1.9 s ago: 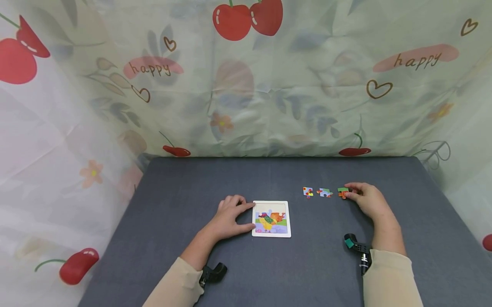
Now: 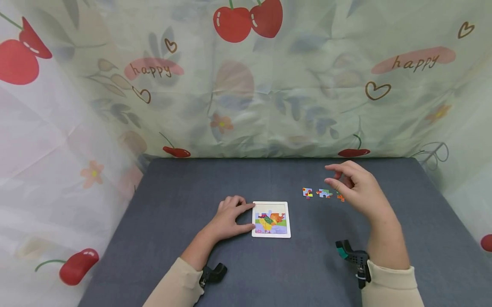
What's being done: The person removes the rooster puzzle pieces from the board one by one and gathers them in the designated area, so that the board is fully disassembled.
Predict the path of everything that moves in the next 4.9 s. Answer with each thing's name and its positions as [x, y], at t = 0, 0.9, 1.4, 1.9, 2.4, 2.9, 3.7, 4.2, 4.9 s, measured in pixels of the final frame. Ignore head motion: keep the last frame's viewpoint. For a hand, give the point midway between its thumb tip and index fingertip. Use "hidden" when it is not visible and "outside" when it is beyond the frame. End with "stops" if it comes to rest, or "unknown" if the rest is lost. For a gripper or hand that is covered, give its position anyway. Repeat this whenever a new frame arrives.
right hand: [322, 176] [278, 199] [261, 215] stops

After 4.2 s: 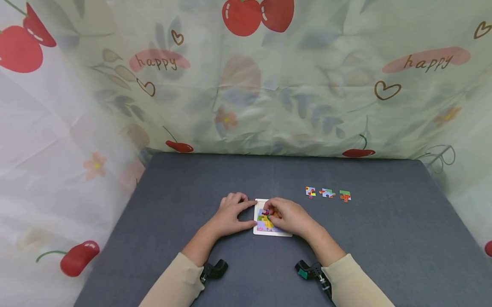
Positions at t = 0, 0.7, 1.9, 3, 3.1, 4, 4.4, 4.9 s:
purple and green edge puzzle piece: [263, 214] [263, 214] [263, 213] [295, 184] [300, 183] [317, 194] [315, 199] [312, 205]
right hand: [266, 211] [267, 213] [264, 212] [298, 186] [302, 184] [322, 190] [317, 196] [315, 201]

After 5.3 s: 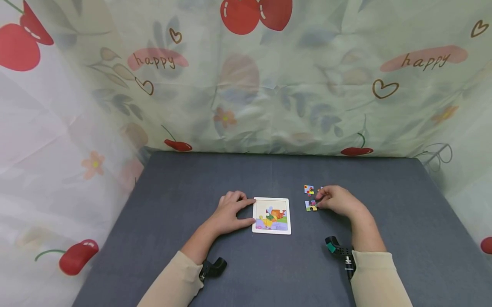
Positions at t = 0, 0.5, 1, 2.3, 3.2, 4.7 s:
right hand: [315, 202] [315, 201] [315, 186] [272, 208] stops

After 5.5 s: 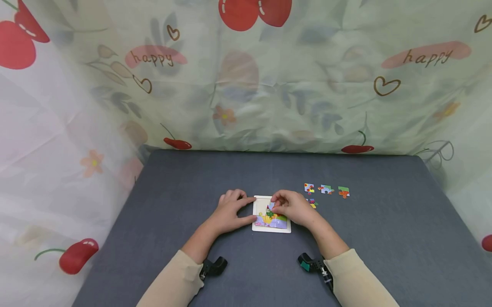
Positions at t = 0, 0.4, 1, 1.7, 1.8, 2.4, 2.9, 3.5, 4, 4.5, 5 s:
multicolored puzzle piece with green wing: [272, 210] [272, 210] [272, 209] [270, 208] [270, 207] [286, 191] [311, 182] [328, 179] [337, 190] [332, 198] [328, 205]
right hand: [271, 204] [270, 204] [271, 202] [270, 205] [269, 204] [284, 190] [308, 181] [327, 178] [337, 188] [331, 196] [326, 202]

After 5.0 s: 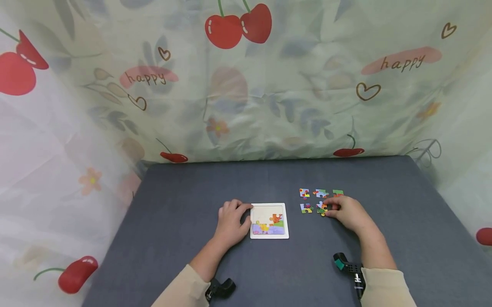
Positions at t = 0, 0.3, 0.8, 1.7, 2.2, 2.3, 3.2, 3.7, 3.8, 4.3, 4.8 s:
right hand: [321, 206] [321, 206] [323, 206] [324, 195] [316, 187] [310, 189] [274, 208] [272, 213] [272, 214] stops

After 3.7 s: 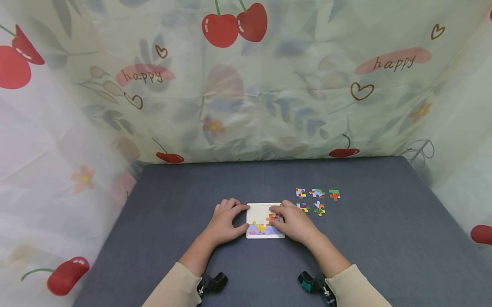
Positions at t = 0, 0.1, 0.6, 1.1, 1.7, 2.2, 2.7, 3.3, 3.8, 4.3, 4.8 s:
orange edge puzzle piece: [272, 217] [272, 217] [273, 217] [273, 218] [281, 202] [302, 190] [323, 185] [336, 190] [339, 200] [336, 207] [336, 208]
right hand: [268, 212] [268, 213] [269, 216] [270, 216] [279, 202] [300, 191] [319, 185] [332, 190] [335, 199] [331, 205] [332, 199]

